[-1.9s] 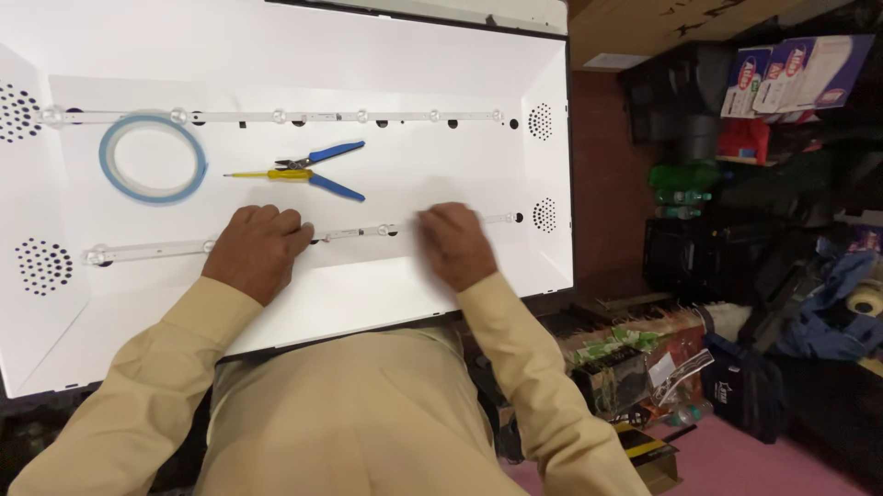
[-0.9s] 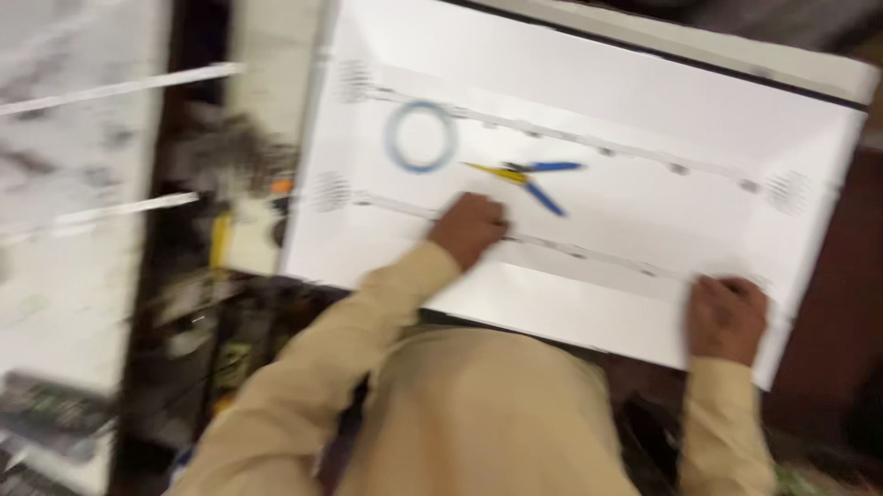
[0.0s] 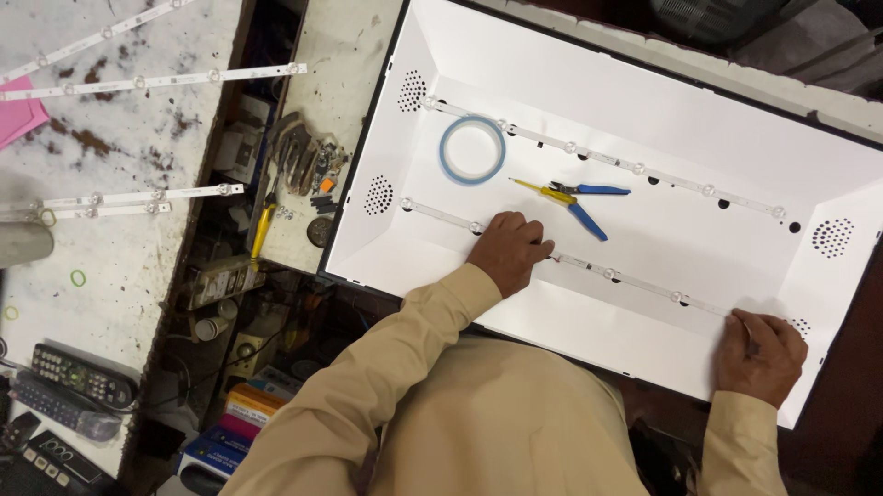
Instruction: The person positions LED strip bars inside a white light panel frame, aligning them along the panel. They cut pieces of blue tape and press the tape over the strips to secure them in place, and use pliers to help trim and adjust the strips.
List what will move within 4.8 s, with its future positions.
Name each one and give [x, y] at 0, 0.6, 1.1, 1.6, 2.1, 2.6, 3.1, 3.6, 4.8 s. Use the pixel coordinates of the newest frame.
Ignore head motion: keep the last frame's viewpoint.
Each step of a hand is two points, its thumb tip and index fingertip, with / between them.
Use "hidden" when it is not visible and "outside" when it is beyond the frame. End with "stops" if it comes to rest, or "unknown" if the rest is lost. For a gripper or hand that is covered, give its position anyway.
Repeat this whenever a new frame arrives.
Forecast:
left hand: [533, 252]/[555, 246] [498, 225]/[514, 217] [419, 202]/[431, 198] [443, 211]/[435, 204] [461, 219]/[434, 206] [465, 228]/[438, 218] [462, 229]/[432, 217] [470, 228]/[443, 217] [529, 200]/[504, 200]
right hand: [730, 323]/[735, 317] [736, 306]/[741, 299] [739, 309]/[741, 304] [748, 316]/[754, 309] [755, 316]/[762, 309] [723, 304]/[777, 309] [735, 307]/[778, 302] [731, 309]/[782, 305] [677, 224]/[689, 223]

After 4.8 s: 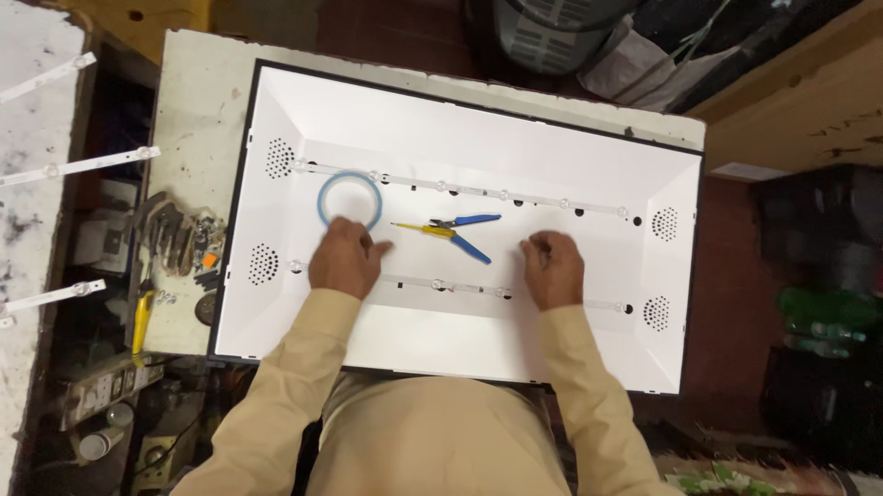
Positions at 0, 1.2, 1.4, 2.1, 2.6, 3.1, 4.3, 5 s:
blue tape roll: [349, 203] [372, 259] [366, 289] [386, 344] [386, 317] [373, 315] [361, 334] [356, 343]
blue-handled cutting pliers: [464, 231] [464, 231] [464, 231] [464, 231] [460, 234] [441, 296] [428, 302] [429, 310]
left hand: [391, 244]/[368, 247] [373, 291]/[359, 289] [364, 315]/[346, 315] [384, 349]/[389, 320] [387, 334]/[385, 277] [372, 331]/[373, 264] [360, 356]/[376, 286] [355, 364]/[374, 291]
right hand: [526, 241]/[536, 239] [392, 271]/[392, 265] [380, 287]/[380, 279] [399, 294]/[399, 294] [455, 264]/[453, 217] [417, 311]/[407, 295] [394, 325]/[391, 317] [392, 333]/[386, 318]

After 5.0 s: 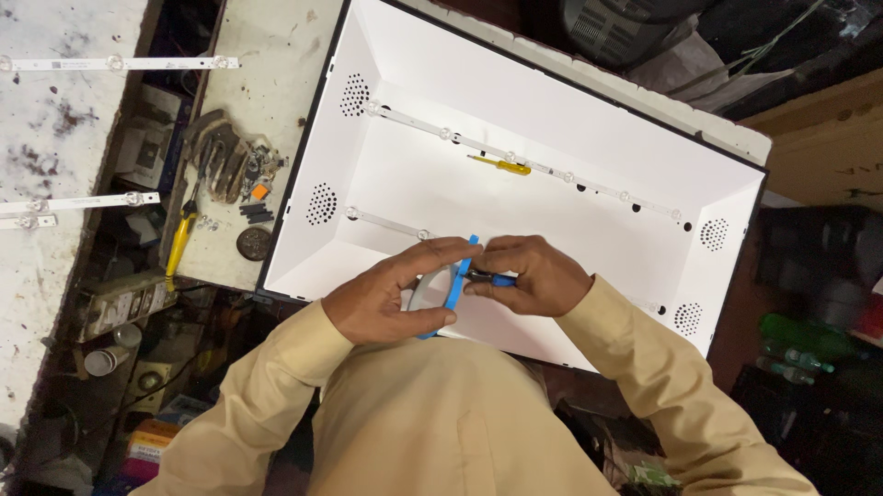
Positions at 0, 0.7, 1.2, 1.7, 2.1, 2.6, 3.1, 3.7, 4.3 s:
blue tape roll: [435, 299] [436, 289] [438, 350] [385, 195] stops
blue-handled cutting pliers: [493, 278] [528, 247] stops
short piece of blue tape: hidden [466, 246] [511, 221] [577, 133] [628, 136] [630, 135] [636, 142] [639, 145] [642, 153]
left hand: [446, 319]/[476, 250] [442, 317]/[466, 222] [442, 396]/[466, 260] [415, 226]/[424, 154] [398, 128]/[416, 103] [414, 102]/[418, 96] [425, 96]/[426, 89] [427, 90]/[427, 86] [413, 96]/[411, 85]
right hand: [473, 295]/[468, 279] [486, 247]/[478, 234] [523, 213]/[517, 218] [553, 189]/[569, 149] [607, 183]/[620, 149] [610, 184]/[622, 151] [611, 181]/[627, 154] [609, 184]/[629, 157] [608, 185]/[634, 161]

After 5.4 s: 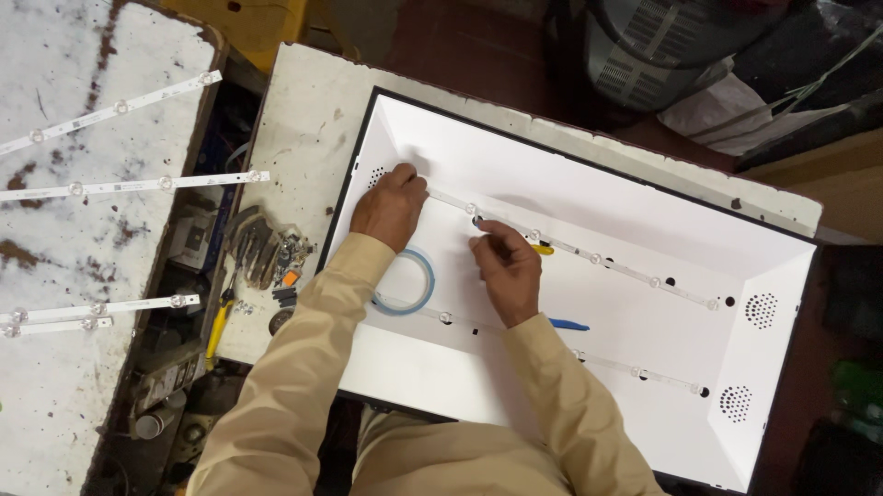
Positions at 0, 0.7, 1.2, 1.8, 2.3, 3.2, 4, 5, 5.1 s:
blue tape roll: [400, 282] [400, 282] [400, 282] [400, 282] [400, 282] [400, 282] [400, 282] [445, 321] [452, 323]
short piece of blue tape: [477, 222] [448, 211] [453, 209] [454, 210] [455, 212] [457, 212] [454, 218] stops
left hand: [427, 189]/[423, 186] [414, 209]/[416, 199] [420, 215]/[426, 202] [434, 242]/[451, 210] [436, 243]/[449, 209] [433, 246]/[439, 202] [414, 250]/[421, 232] [466, 379]/[457, 366] [472, 384]/[462, 372]
right hand: [474, 237]/[476, 221] [460, 210]/[461, 209] [468, 211]/[465, 207] [471, 211]/[465, 207] [476, 217]/[465, 212] [458, 247]/[462, 205] [548, 298]/[550, 288] [487, 345]/[484, 335] [494, 352]/[494, 339]

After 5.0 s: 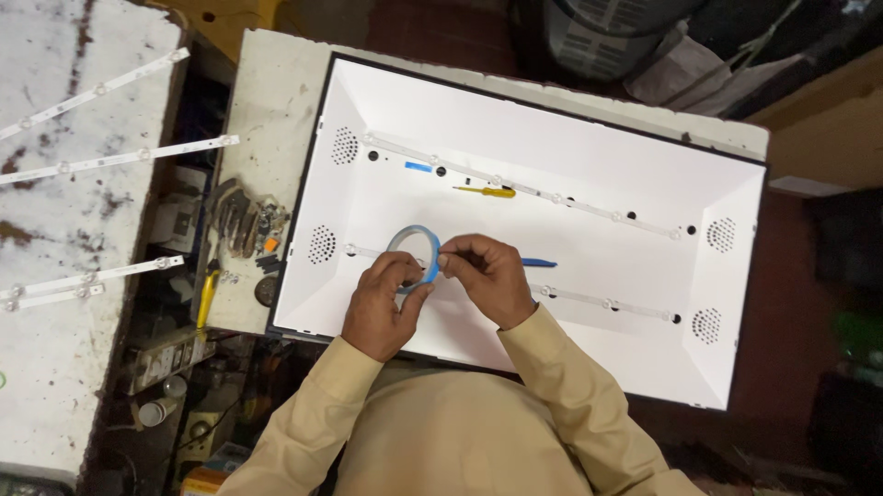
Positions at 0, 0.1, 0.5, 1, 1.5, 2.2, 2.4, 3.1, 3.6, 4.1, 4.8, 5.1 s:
blue tape roll: [414, 259] [420, 259] [431, 286] [439, 295] [453, 292] [463, 356] [465, 359] [466, 352] [460, 341] [464, 353] stops
blue-handled cutting pliers: [528, 265] [528, 265] [528, 265] [528, 265] [528, 265] [528, 265] [528, 265] [513, 275] [539, 335] [524, 331] stops
left hand: [425, 289]/[415, 276] [431, 293]/[420, 282] [456, 320]/[449, 307] [464, 329]/[459, 318] [478, 326]/[468, 313] [492, 362]/[474, 348] [493, 366]/[495, 320] [492, 370]/[502, 310] [482, 362]/[493, 298] [486, 376]/[501, 310] [490, 384]/[508, 317] [488, 385]/[506, 317]
right hand: [446, 263]/[443, 254] [452, 267]/[452, 256] [468, 291]/[465, 275] [477, 301]/[481, 291] [492, 292]/[490, 289] [511, 296]/[510, 305] [507, 296]/[506, 305] [518, 298]/[525, 260] [521, 343]/[515, 330] [505, 351]/[501, 326] [502, 349]/[510, 336] [500, 349]/[504, 337]

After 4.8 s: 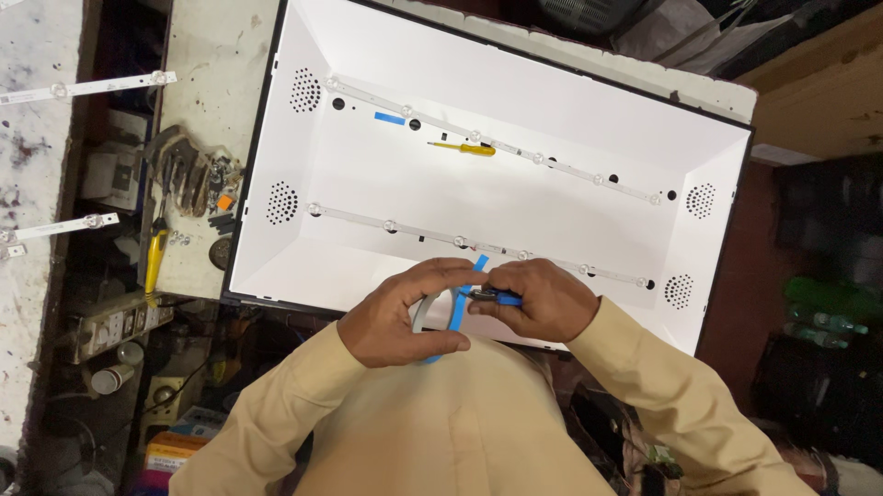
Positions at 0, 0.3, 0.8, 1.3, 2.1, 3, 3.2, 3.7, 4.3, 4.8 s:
blue tape roll: [439, 322] [438, 324] [415, 290] [405, 263] [387, 199] stops
blue-handled cutting pliers: [497, 296] [495, 298] [488, 266] stops
white LED strip bar: [499, 145] [499, 145] [499, 145] [499, 145] [510, 131] [515, 108] stops
short piece of blue tape: hidden [475, 269] [463, 228] [471, 244] [610, 107] [524, 143] stops
left hand: [462, 349]/[484, 280] [461, 350]/[482, 280] [436, 318]/[464, 226] [424, 292]/[462, 200] [478, 120]/[476, 118] [486, 143]/[492, 133] [496, 175]/[511, 147] [499, 180]/[512, 142] [501, 169]/[519, 129] [498, 174]/[516, 130]
right hand: [476, 313]/[485, 300] [475, 313]/[479, 301] [491, 284]/[492, 241] [493, 243]/[492, 241] [596, 155]/[612, 119] [543, 145]/[534, 153] [541, 147]/[533, 154] [541, 144]/[532, 151] [542, 142]/[533, 158] [541, 142]/[535, 150]

